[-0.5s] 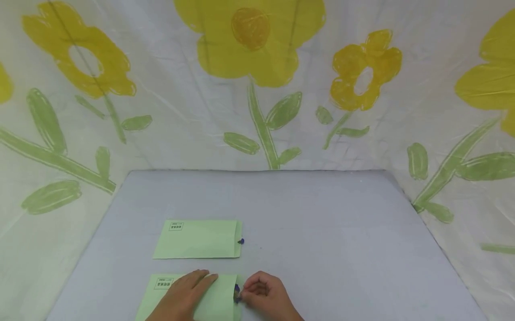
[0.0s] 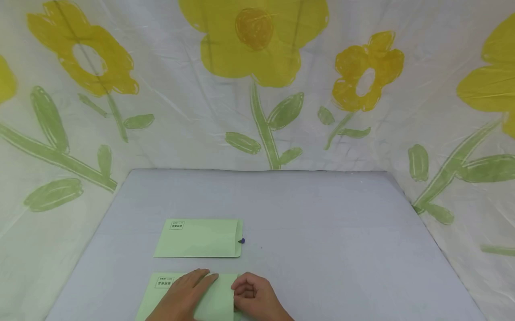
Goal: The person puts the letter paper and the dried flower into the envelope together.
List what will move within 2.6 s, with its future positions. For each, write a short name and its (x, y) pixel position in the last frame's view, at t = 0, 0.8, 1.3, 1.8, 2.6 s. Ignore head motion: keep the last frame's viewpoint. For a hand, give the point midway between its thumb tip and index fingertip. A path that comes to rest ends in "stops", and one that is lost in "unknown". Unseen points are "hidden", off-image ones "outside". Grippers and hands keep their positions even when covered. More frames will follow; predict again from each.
light green envelope: (192, 300) (191, 298) (191, 290) stops
left hand: (216, 301) (215, 301) (212, 297) (216, 296) (203, 284)
right hand: (228, 294) (228, 283) (243, 241) (243, 241) (280, 270)

